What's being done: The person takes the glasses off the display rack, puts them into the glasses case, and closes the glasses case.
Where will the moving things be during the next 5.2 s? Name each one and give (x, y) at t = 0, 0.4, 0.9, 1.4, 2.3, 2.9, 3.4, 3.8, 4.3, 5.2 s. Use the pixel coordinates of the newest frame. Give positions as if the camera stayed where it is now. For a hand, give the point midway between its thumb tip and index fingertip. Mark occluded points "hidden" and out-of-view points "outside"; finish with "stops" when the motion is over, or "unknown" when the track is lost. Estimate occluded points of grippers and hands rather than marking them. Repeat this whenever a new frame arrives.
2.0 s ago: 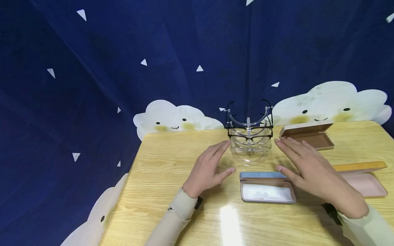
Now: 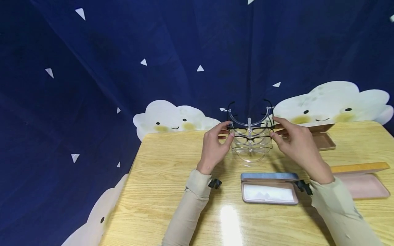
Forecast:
black round-lens glasses: (250, 128) (250, 128) (250, 128) (251, 128) (254, 130) (257, 131) (257, 132) stops
right hand: (272, 126) (272, 127) (273, 126) (274, 126) (279, 124) (279, 129) (280, 131) (280, 133) stops

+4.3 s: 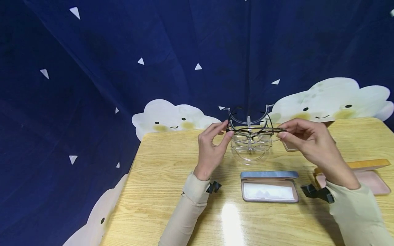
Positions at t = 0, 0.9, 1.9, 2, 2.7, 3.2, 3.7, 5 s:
black round-lens glasses: (257, 132) (258, 133) (259, 135) (259, 136) (268, 163) (269, 172) (270, 180) (267, 189)
left hand: (232, 126) (235, 130) (237, 136) (236, 137) (246, 167) (247, 176) (249, 181) (248, 186)
right hand: (280, 132) (280, 132) (282, 134) (281, 134) (293, 160) (294, 171) (295, 178) (292, 185)

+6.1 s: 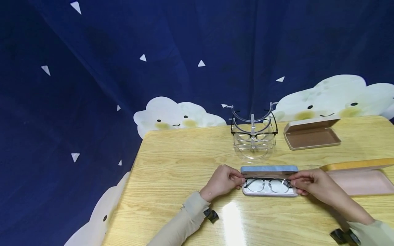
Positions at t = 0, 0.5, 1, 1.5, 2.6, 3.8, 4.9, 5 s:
blue glasses case: (270, 181) (267, 179) (267, 179) (268, 180) (266, 181) (266, 184) (250, 183) (250, 183)
left hand: (246, 180) (244, 178) (239, 176) (242, 167) (244, 168) (245, 182) (232, 182) (233, 180)
right hand: (292, 181) (292, 178) (296, 177) (297, 164) (290, 168) (288, 184) (272, 184) (272, 183)

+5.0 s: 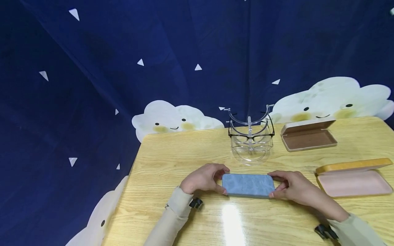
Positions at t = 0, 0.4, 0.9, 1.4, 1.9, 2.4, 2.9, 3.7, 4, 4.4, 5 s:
left hand: (231, 182) (227, 149) (227, 139) (230, 135) (231, 134) (233, 134) stops
right hand: (270, 184) (275, 163) (279, 145) (278, 141) (273, 134) (274, 133) (274, 134) (276, 135) (278, 134) stops

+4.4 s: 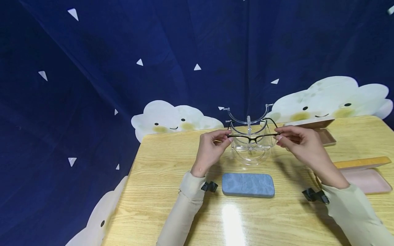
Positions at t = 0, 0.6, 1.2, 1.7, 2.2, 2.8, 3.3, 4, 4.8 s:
right hand: (278, 134) (280, 134) (284, 135) (287, 137) (287, 139) (290, 137) (289, 131) (287, 134) (287, 136)

